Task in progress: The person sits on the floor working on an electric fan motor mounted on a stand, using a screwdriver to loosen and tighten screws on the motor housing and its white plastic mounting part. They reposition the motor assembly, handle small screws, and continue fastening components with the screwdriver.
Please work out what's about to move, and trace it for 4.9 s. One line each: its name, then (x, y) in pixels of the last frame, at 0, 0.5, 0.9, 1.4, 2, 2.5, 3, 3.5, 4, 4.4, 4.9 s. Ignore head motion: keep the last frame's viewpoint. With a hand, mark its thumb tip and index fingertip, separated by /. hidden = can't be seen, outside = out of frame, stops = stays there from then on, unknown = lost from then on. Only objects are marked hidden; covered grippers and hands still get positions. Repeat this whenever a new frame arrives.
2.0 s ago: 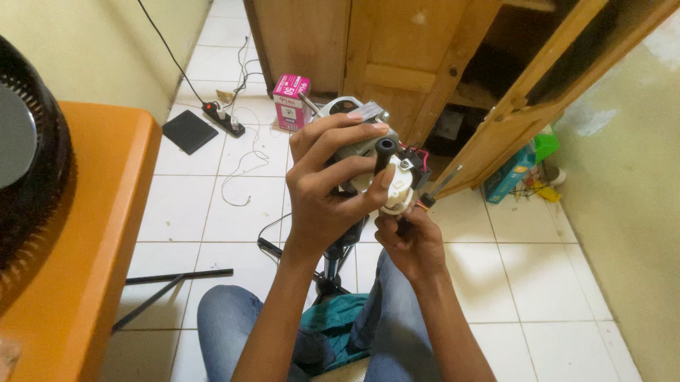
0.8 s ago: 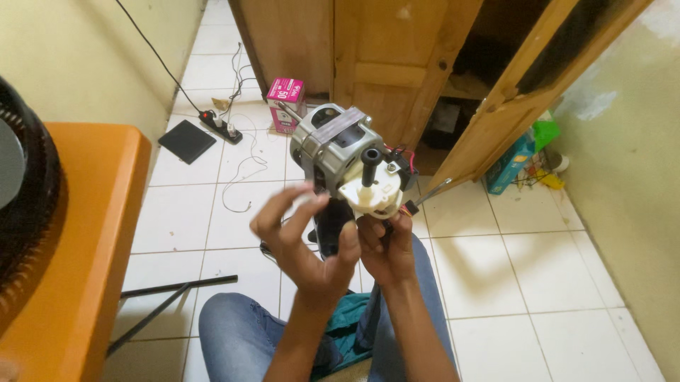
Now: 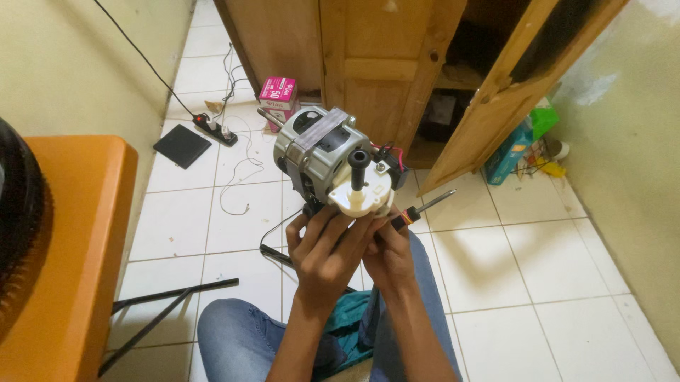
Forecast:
screwdriver with black and orange handle: (411, 214) (417, 217) (424, 220) (432, 225) (432, 224) (444, 222) (441, 221) (443, 211) (444, 224) (443, 226) (438, 233)
left hand: (372, 226)/(371, 210) (372, 224)/(367, 211) (377, 228)/(373, 213) (380, 228)/(372, 212) (377, 227)/(369, 216) (373, 229)/(367, 219) (370, 230)/(366, 220) (359, 236)/(361, 227) (357, 223)/(353, 217) (359, 221)/(346, 217) (347, 212)/(352, 211)
right hand: (383, 214)/(373, 203) (383, 216)/(371, 207) (381, 218)/(377, 208) (382, 225)/(384, 209) (381, 213)/(384, 205) (395, 210)/(397, 209) (393, 203)/(396, 206) (400, 199)/(403, 194) (398, 206)/(401, 203) (394, 205)/(400, 206) (388, 220)/(395, 217)

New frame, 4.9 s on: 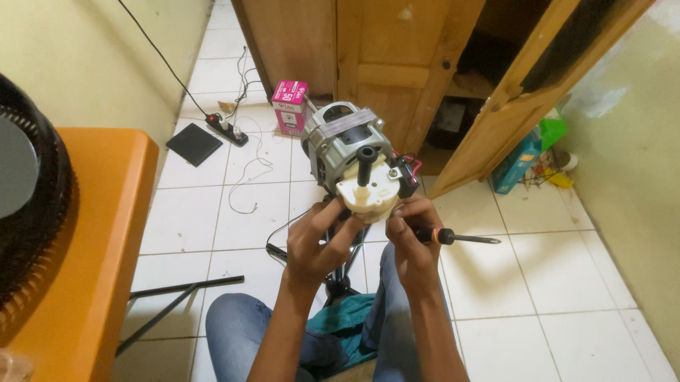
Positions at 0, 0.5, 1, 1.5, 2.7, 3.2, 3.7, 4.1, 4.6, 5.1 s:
fan motor with white gearbox: (352, 155) (340, 154) (337, 150) (335, 153) (343, 148) (343, 143) (342, 141) (345, 139) (350, 139) (354, 137)
screwdriver with black and orange handle: (445, 237) (430, 248) (424, 251) (426, 245) (416, 245) (425, 231) (420, 229) (427, 225) (433, 221) (436, 215)
left hand: (356, 213)/(362, 211) (344, 210)/(338, 206) (333, 197)/(365, 191) (326, 198)/(341, 198) (339, 193)/(346, 193) (340, 182)/(347, 184) (337, 177)/(344, 179) (334, 180)/(358, 179) (348, 179)/(380, 179) (375, 182)/(401, 177)
right hand: (396, 222)/(403, 220) (376, 233)/(384, 226) (368, 235)/(376, 226) (381, 236)/(382, 229) (357, 225)/(362, 226) (368, 216)/(366, 224) (364, 214)/(362, 217) (374, 211)/(375, 216) (386, 208)/(382, 216) (401, 207)/(394, 209)

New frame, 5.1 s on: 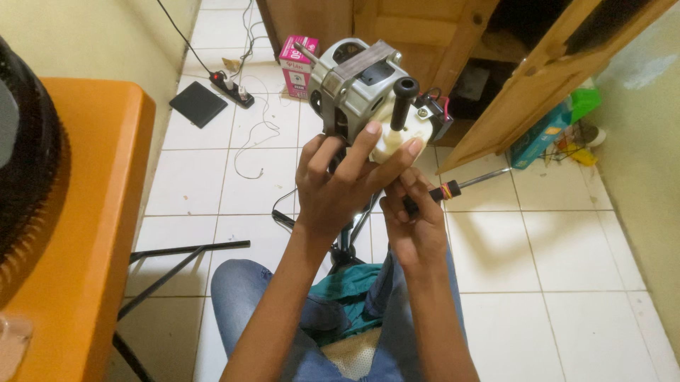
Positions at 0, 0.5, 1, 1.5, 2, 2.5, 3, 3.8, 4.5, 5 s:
fan motor with white gearbox: (370, 100) (370, 100) (375, 102) (373, 102) (364, 105) (361, 103) (357, 102) (353, 104) (335, 107) (332, 108)
screwdriver with black and orange handle: (453, 189) (454, 188) (457, 193) (456, 197) (466, 202) (460, 201) (457, 201) (438, 194) (421, 190) (424, 182)
curved white plastic link arm: hidden hidden hidden hidden hidden hidden hidden (400, 167) (379, 172) (378, 171)
left hand: (389, 151)/(420, 147) (390, 152)/(420, 149) (393, 156)/(427, 152) (386, 156)/(424, 152) (382, 159)/(415, 160) (378, 158)/(407, 163) (378, 155)/(405, 162) (363, 160)/(392, 166) (344, 170)/(366, 173) (352, 173)/(366, 173)
right hand: (415, 179)/(407, 181) (416, 178)/(408, 179) (420, 179)/(409, 177) (425, 184)/(415, 180) (425, 185)/(407, 172) (421, 184)/(400, 171) (418, 184)/(396, 168) (397, 179)/(382, 164) (383, 182)/(364, 173) (381, 179)/(360, 167)

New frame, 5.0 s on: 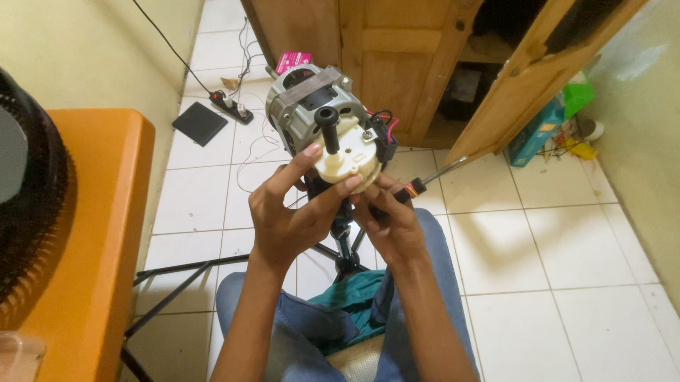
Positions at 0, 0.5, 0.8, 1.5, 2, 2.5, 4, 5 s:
fan motor with white gearbox: (323, 120) (325, 120) (326, 122) (325, 123) (326, 124) (325, 125) (350, 136) (353, 130)
screwdriver with black and orange handle: (418, 186) (420, 182) (424, 201) (415, 229) (414, 226) (423, 213) (444, 232) (440, 223)
curved white plastic link arm: (372, 178) (373, 178) (375, 178) (369, 184) (365, 188) (363, 189) (398, 195) hidden
left hand: (345, 182)/(357, 181) (347, 182)/(357, 181) (349, 178)/(359, 180) (340, 181)/(357, 182) (341, 191)/(312, 172) (349, 193)/(311, 171) (369, 204)/(373, 200) (385, 199)/(376, 194)
right hand: (375, 186)/(355, 175) (373, 181)/(357, 173) (365, 185)/(362, 177) (360, 193)/(369, 188) (362, 193)/(362, 188) (367, 197)/(364, 188) (384, 203)/(383, 196) (385, 204)/(384, 199)

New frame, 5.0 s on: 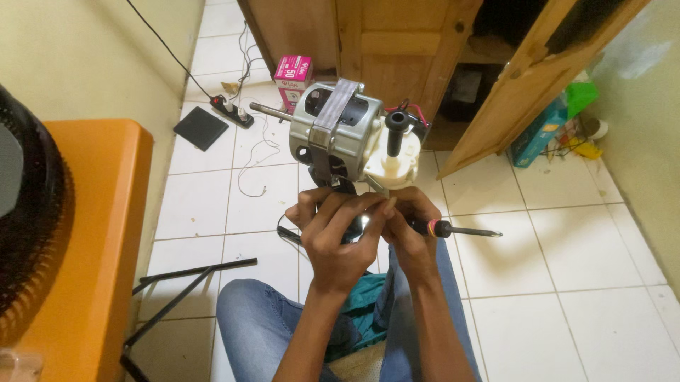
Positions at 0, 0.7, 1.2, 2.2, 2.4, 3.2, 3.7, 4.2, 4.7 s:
fan motor with white gearbox: (353, 135) (357, 136) (356, 132) (352, 134) (349, 134) (356, 128) (347, 133) (349, 131) (339, 133)
screwdriver with black and orange handle: (442, 228) (432, 224) (430, 223) (429, 223) (427, 224) (426, 225) (421, 224) (419, 227) (415, 224)
left hand: (385, 205)/(377, 200) (392, 216)/(398, 192) (406, 192)/(400, 167) (408, 194)/(395, 191) (427, 186)/(390, 155) (437, 164)/(376, 95) (403, 185)/(371, 105) (398, 193)/(359, 98) (396, 181)/(338, 108)
right hand: (386, 208)/(385, 204) (386, 210)/(381, 197) (382, 207)/(376, 199) (383, 202)/(368, 194) (393, 192)/(370, 198) (373, 207)/(364, 187) (368, 208)/(365, 207) (367, 205)/(365, 209) (364, 208)/(359, 208)

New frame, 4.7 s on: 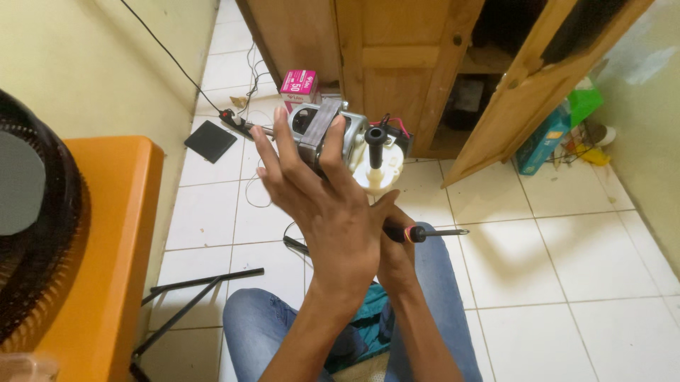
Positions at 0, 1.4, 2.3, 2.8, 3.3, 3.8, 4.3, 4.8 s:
fan motor with white gearbox: (340, 145) (329, 157) (330, 152) (335, 150) stops
screwdriver with black and orange handle: (418, 233) (424, 231) (448, 209) (485, 216) (467, 216) (472, 209) (471, 237) (425, 263)
curved white plastic link arm: hidden (377, 148) (377, 148) (405, 160) (399, 158) (397, 161) (384, 148) hidden
small metal screw: hidden hidden (411, 185) (436, 198) (417, 196) (421, 200) (427, 198) (399, 217)
left hand: (396, 191)/(336, 122) (352, 219)/(322, 141) (352, 220)/(324, 138) (361, 212)/(331, 133) (369, 222)/(324, 129) (381, 209)/(324, 136) (376, 203)/(321, 137) (375, 205)/(310, 138)
right hand: (367, 218)/(362, 217) (383, 213)/(376, 207) (420, 180)/(412, 183) (449, 195)/(438, 209) (429, 196)/(417, 207) (433, 199)/(419, 211) (443, 202)/(426, 204) (408, 220)/(403, 218)

